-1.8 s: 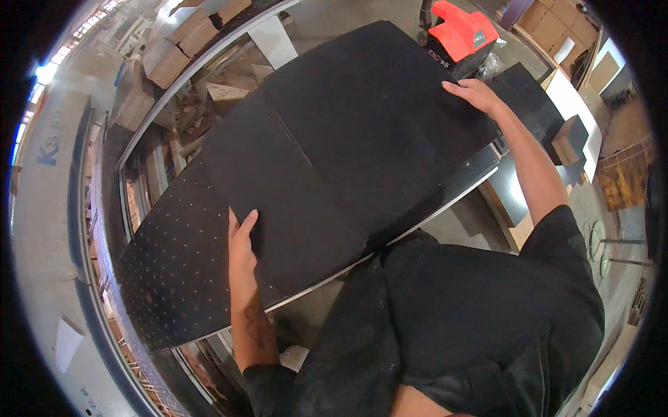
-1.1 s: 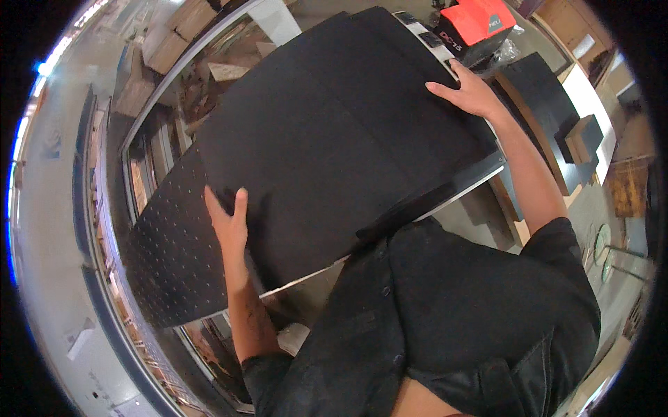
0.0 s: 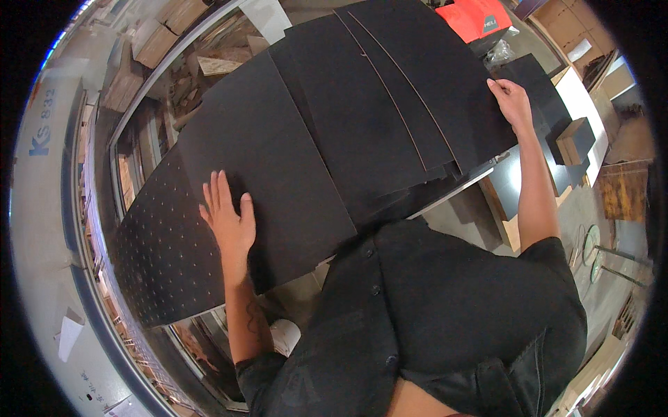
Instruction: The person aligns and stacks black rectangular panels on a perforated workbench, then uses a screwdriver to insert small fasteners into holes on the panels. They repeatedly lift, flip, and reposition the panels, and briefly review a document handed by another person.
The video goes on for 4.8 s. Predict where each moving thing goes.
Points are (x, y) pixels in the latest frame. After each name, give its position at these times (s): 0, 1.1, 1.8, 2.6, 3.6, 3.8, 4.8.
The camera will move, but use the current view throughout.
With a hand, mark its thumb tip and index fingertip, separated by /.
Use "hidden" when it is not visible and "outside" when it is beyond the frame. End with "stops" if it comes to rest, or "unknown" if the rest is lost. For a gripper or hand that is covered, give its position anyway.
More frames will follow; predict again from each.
stack of black panels: (444, 83) (432, 78) (417, 96) (393, 113) (406, 71) stops
black rectangular panel: (266, 172) (252, 163) (260, 176) (262, 177) (256, 176) (257, 175) (249, 189)
stack of black panels: (350, 141) (350, 141) (350, 141) (350, 141) (350, 141) (350, 141) (316, 142)
left hand: (245, 194)/(222, 170) (414, 153)/(399, 110) (178, 206)/(187, 205) (197, 210)/(204, 197) (260, 193)/(223, 179) (262, 193)/(226, 178) (220, 212)/(198, 214)
right hand: (490, 80)/(495, 87) (477, 86)/(483, 81) (446, 70)/(452, 62) (418, 67)/(418, 53) (342, 151)/(341, 121) (318, 181)/(322, 143) (349, 164)/(341, 110)

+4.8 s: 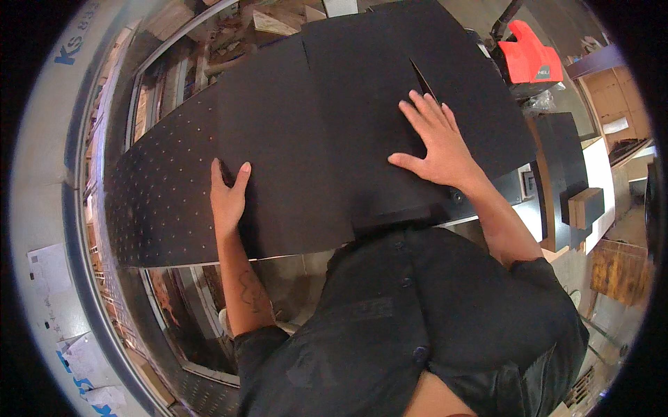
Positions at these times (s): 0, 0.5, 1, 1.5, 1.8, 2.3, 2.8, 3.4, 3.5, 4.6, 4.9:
stack of black panels: (470, 89) (470, 89) (470, 89) (470, 89) (470, 89) (470, 89) (470, 89) (490, 102) (490, 102) (471, 123) (483, 121)
black rectangular panel: (280, 151) (275, 153) (274, 155) (267, 155) (264, 155) (281, 124) (477, 76) (476, 85) (477, 85) (470, 122) (483, 121)
black rectangular panel: hidden hidden hidden hidden hidden hidden (276, 152) (267, 156) (268, 156) (251, 158) (248, 149)
left hand: (245, 165)/(217, 161) (236, 166)/(219, 162) (238, 166)/(219, 156) (225, 172)/(215, 160) (209, 175)/(210, 161) (190, 163)/(198, 135) (229, 147)/(212, 134) (227, 184)/(221, 175) (229, 185)/(223, 175) (215, 185)/(215, 192) (192, 181)/(196, 178)
right hand: (396, 157)/(405, 104) (386, 170)/(396, 118) (335, 196)/(337, 138) (300, 221)/(300, 159) (295, 224)/(297, 161) (312, 162)/(327, 106) (504, 76)/(498, 60) (508, 110)/(507, 85) (509, 114)/(507, 88) (494, 131)/(502, 107) (498, 113)/(510, 89)

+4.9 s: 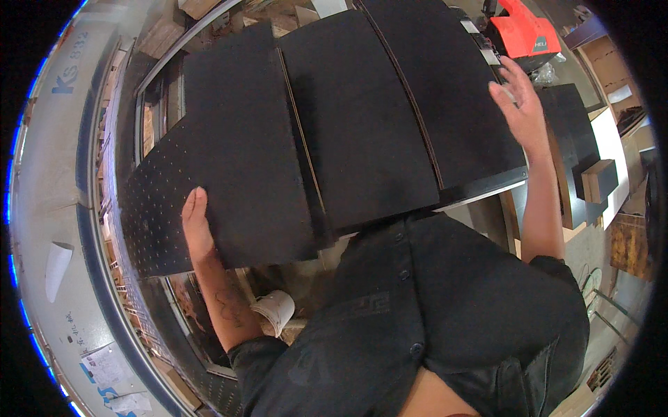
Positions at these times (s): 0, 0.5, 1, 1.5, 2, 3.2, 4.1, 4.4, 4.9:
stack of black panels: (454, 99) (454, 99) (454, 99) (454, 99) (454, 99) (447, 97) (369, 106) (325, 118) (288, 136)
black rectangular panel: (248, 151) (272, 158) (263, 160) (246, 165) (342, 94) (355, 129) (305, 150) (270, 167) (237, 184)
stack of black panels: (360, 125) (360, 125) (360, 125) (360, 125) (360, 125) (368, 138) (309, 162) (259, 191) (218, 219)
left hand: (199, 188)/(203, 185) (246, 158)/(218, 159) (232, 172)/(229, 185) (196, 177)/(202, 178) (261, 95)/(272, 95) (238, 172)/(230, 163) (221, 221)/(204, 212) (206, 233)/(190, 229) (184, 244)/(175, 234)
right hand: (490, 86)/(500, 60) (397, 146)/(395, 95) (399, 148)/(387, 96) (393, 147)/(387, 95) (401, 67)/(410, 45) (480, 93)/(486, 73) (402, 87)/(401, 57) (365, 101)/(369, 70) (321, 119)/(325, 89)

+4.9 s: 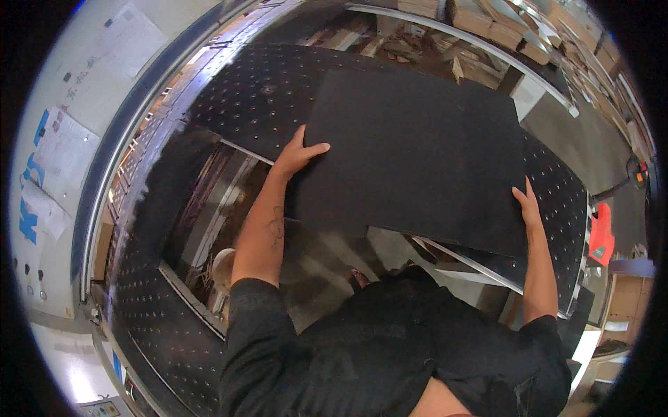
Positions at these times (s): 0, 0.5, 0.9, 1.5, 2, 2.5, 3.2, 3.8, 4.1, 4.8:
stack of black panels: (475, 172) (477, 168) (475, 167) hidden hidden hidden (516, 175) stops
black rectangular panel: (402, 156) (385, 148) (377, 143) stops
stack of black panels: (407, 167) (391, 160) hidden hidden hidden hidden hidden hidden hidden hidden
orange-handled screwdriver: hidden outside outside outside outside outside outside outside (387, 389) (405, 383)
left hand: (327, 146)/(309, 127) (316, 140)/(286, 125) (229, 250)/(214, 248) outside outside outside outside outside (371, 361)/(367, 362) (394, 344)/(387, 346)
right hand: (514, 188)/(520, 173) (533, 164)/(529, 153) (440, 89)/(429, 72) (219, 184)/(195, 173) (200, 280)/(165, 254) (275, 328)/(243, 305) (414, 305)/(415, 296) (459, 290)/(459, 295) (464, 288)/(462, 294) (476, 281)/(473, 287)

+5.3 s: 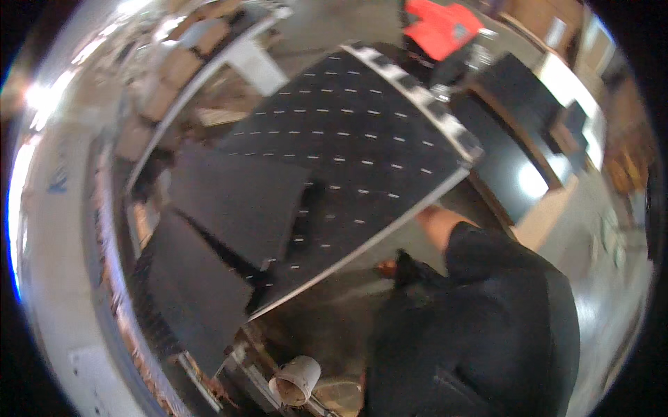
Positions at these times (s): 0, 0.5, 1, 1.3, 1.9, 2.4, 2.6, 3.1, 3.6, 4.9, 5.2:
orange-handled screwdriver: (373, 384) (359, 381) (346, 377) (331, 405) outside outside outside outside outside outside outside
left hand: (360, 354)/(361, 354) (357, 358)/(355, 357) (352, 371)/(348, 371) (339, 397)/(340, 398) (329, 415)/outside outside outside outside outside outside outside
right hand: (387, 216)/(391, 220) (391, 242)/(398, 247) (313, 337)/(325, 332) (293, 371)/(305, 367) (278, 399)/(293, 397) outside outside outside outside outside outside

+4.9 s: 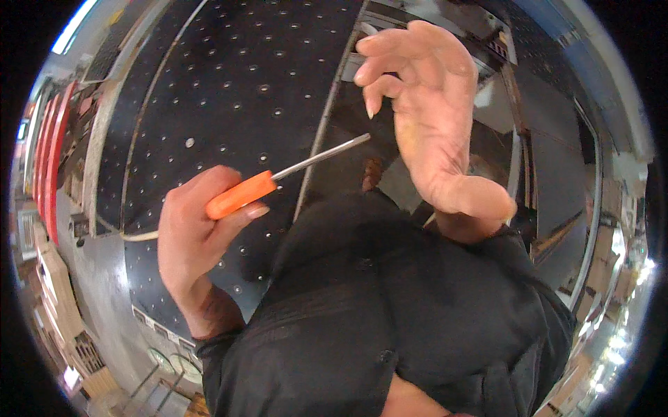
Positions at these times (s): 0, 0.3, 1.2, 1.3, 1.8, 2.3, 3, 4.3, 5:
orange-handled screwdriver: (276, 178) (215, 178) (74, 244) (82, 240) (74, 254) stops
left hand: (268, 212)/(243, 189) (246, 186)/(223, 172) (78, 231)/(75, 232) (86, 230)/(83, 230) (166, 128)/(166, 105) (263, 128)/(271, 104) (244, 132)/(254, 130) (245, 138)/(232, 129) (245, 141)/(233, 127)
right hand: (501, 223)/(413, 25) (389, 101)/(376, 91) (373, 110)/(360, 84) (369, 110)/(356, 86) (308, 207)/(304, 157) (308, 257)/(326, 215) (299, 278)/(305, 228) (301, 269)/(312, 218) (303, 270)/(314, 218)

